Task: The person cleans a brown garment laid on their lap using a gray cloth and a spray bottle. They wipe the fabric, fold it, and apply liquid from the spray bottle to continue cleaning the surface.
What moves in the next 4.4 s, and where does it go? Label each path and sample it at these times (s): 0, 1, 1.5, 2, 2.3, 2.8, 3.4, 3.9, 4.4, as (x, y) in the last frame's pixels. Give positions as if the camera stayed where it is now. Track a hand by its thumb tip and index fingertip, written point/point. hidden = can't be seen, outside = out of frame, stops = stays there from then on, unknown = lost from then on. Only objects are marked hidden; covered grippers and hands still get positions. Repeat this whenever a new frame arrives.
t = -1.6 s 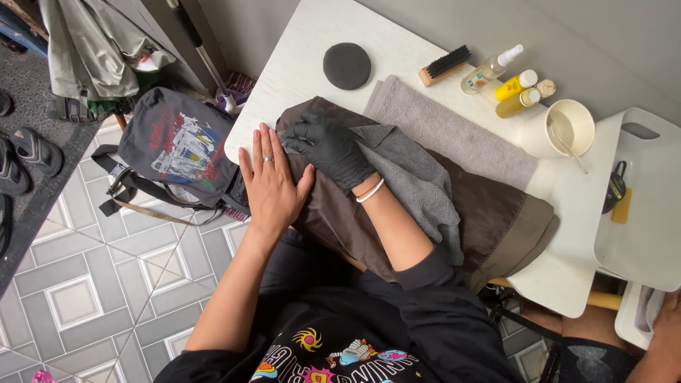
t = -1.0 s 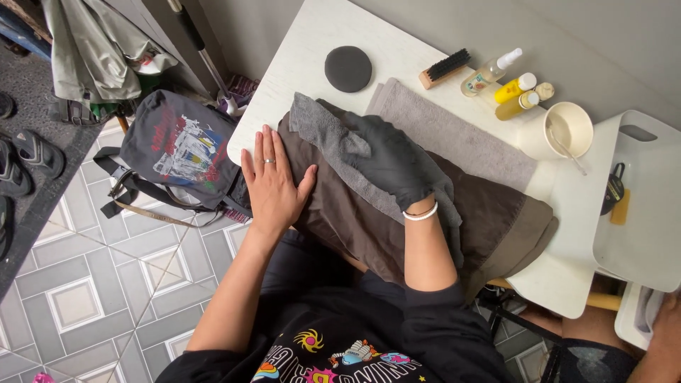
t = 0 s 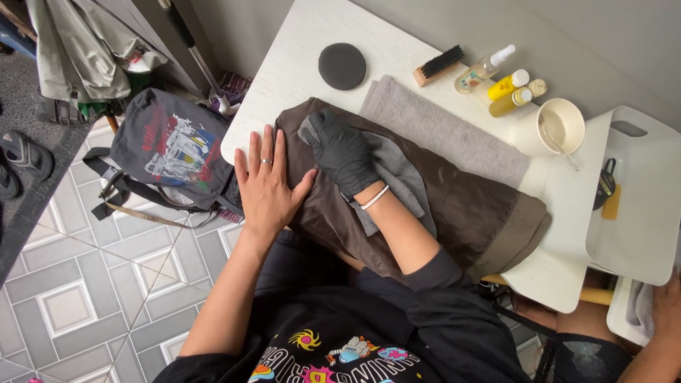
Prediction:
gray cleaning cloth: (388, 170) (375, 187) (393, 197) (408, 219) (428, 229) (448, 260) (380, 195) (426, 223) (480, 244)
left hand: (314, 169)/(281, 129) (349, 171)/(302, 86) (355, 178)/(319, 94) (356, 177)/(317, 95) (356, 179)/(316, 96) (357, 182)/(317, 97) (347, 188)/(328, 107) (351, 188)/(328, 104) (353, 179)/(324, 105)
right hand: (307, 131)/(314, 110) (322, 127)/(327, 95) (331, 137)/(339, 122) (363, 152)/(370, 131) (384, 165)/(394, 148) (438, 213)/(447, 208) (330, 144)/(344, 119) (392, 158)/(408, 159) (495, 187)/(515, 186)

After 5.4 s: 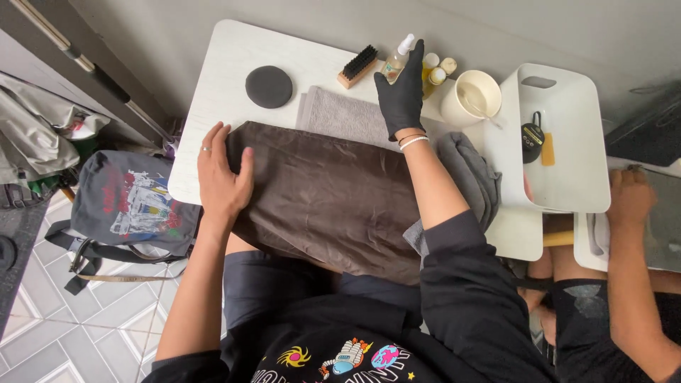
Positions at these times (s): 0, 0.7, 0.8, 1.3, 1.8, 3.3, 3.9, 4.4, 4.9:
clear spray bottle: (396, 61) (384, 144) (393, 153) (401, 176) (413, 183) hidden (429, 191) (470, 163) (400, 74)
left hand: (249, 152)/(230, 128) (237, 145)/(225, 132) (232, 146)/(219, 133) (242, 195)/(215, 178) (213, 215)/(217, 214) (230, 246)/(237, 238) (246, 254)/(250, 244) (245, 253)/(251, 245) (243, 253)/(255, 247)
right hand: (384, 74)/(418, 41) (388, 129)/(396, 111) (393, 140)/(403, 118) (384, 171)/(404, 133) (401, 175)/(406, 147) (313, 152)/(293, 122) (423, 184)/(421, 159) (452, 161)/(482, 132) (389, 76)/(404, 61)

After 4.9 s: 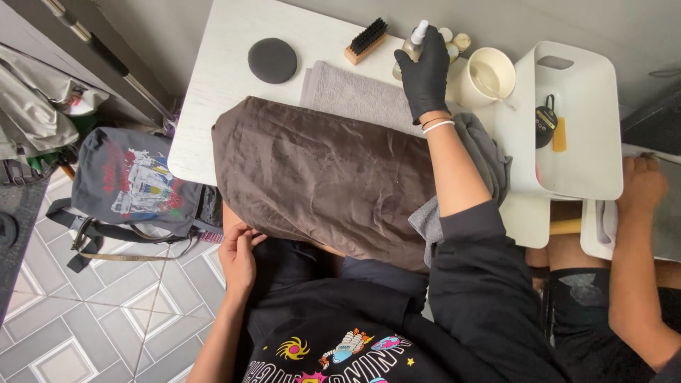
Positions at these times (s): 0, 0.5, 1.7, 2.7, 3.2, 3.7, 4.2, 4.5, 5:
gray cleaning cloth: (484, 165) (484, 165) (323, 183) (300, 153) (336, 160) (347, 181) (419, 221) (372, 172) (406, 180)
left hand: (246, 233)/(258, 227) (247, 233)/(259, 229) (246, 204)/(229, 192) (210, 188)/(199, 176) (251, 102)/(264, 87) (267, 116)/(283, 112) (286, 130)/(284, 107) (278, 129)/(282, 106) (283, 134)/(280, 103)
right hand: (399, 53)/(416, 36) (392, 49)/(426, 36) (243, 179)/(240, 154) (263, 86)/(273, 69) (264, 147)/(270, 116) (284, 186)/(288, 167) (388, 178)/(399, 177) (308, 149)/(315, 138) (337, 147)/(351, 137)

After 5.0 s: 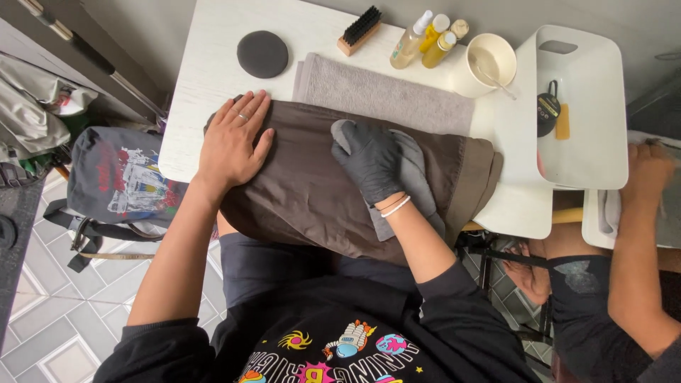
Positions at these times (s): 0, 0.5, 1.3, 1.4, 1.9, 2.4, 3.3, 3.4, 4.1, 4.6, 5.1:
gray cleaning cloth: (402, 176) (435, 193) (359, 173) (362, 176) (435, 197) (323, 154) (306, 156) (313, 156) (318, 158) (388, 196) (427, 210)
left hand: (273, 132)/(269, 100) (276, 134)/(261, 98) (261, 125)/(257, 99) (260, 125)/(256, 98) (223, 118)/(215, 90) (238, 179)/(191, 144) (254, 177)/(194, 143) (260, 182)/(195, 143) (264, 185)/(209, 139) (266, 183)/(214, 139) (276, 170)/(222, 133)
right hand: (330, 144)/(345, 133) (377, 163)/(390, 157) (272, 175)/(274, 160) (284, 182)/(290, 170) (371, 188)/(380, 182) (227, 174)/(224, 153) (217, 158)/(224, 145) (225, 169)/(231, 154) (244, 150)/(243, 128) (346, 158)/(356, 142) (436, 145)/(452, 146)

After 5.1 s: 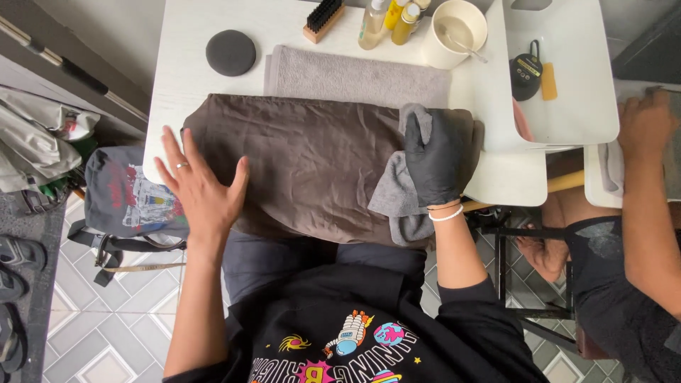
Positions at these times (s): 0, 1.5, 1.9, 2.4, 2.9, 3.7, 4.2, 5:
gray cleaning cloth: (404, 183) (418, 184) (415, 178) (442, 203) (421, 191) (385, 170) (347, 168) (252, 142)
left hand: (252, 160)/(194, 129) (355, 140)/(347, 106) (345, 137)/(346, 105) (344, 137)/(338, 102) (345, 138)/(334, 101) (403, 203)/(379, 134) (320, 174)/(315, 186) (176, 153)/(161, 120)
right hand: (405, 116)/(422, 115) (421, 128)/(431, 117) (365, 165)/(368, 150) (431, 166)/(439, 164) (364, 168)/(370, 156) (402, 173)/(414, 145) (400, 167)/(403, 156) (225, 149)/(236, 119)

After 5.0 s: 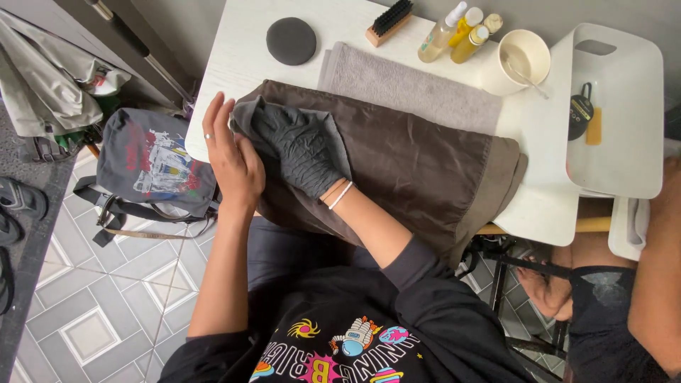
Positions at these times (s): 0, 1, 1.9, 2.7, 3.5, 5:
gray cleaning cloth: (293, 133) (290, 77) (378, 156) (474, 150) (531, 168) (434, 186)
brown garment: (375, 170) (375, 170) (375, 170) (371, 172) (356, 172) (349, 138)
left hand: (231, 134)/(227, 99) (214, 108)/(214, 81) (289, 108)/(286, 90) (264, 102)/(245, 100) (191, 116)/(171, 112) (445, 152)/(426, 137)
right hand: (265, 135)/(281, 107) (272, 77)/(289, 45) (358, 145)/(370, 132) (456, 137)/(492, 109) (527, 135)/(572, 120) (427, 171)/(469, 148)

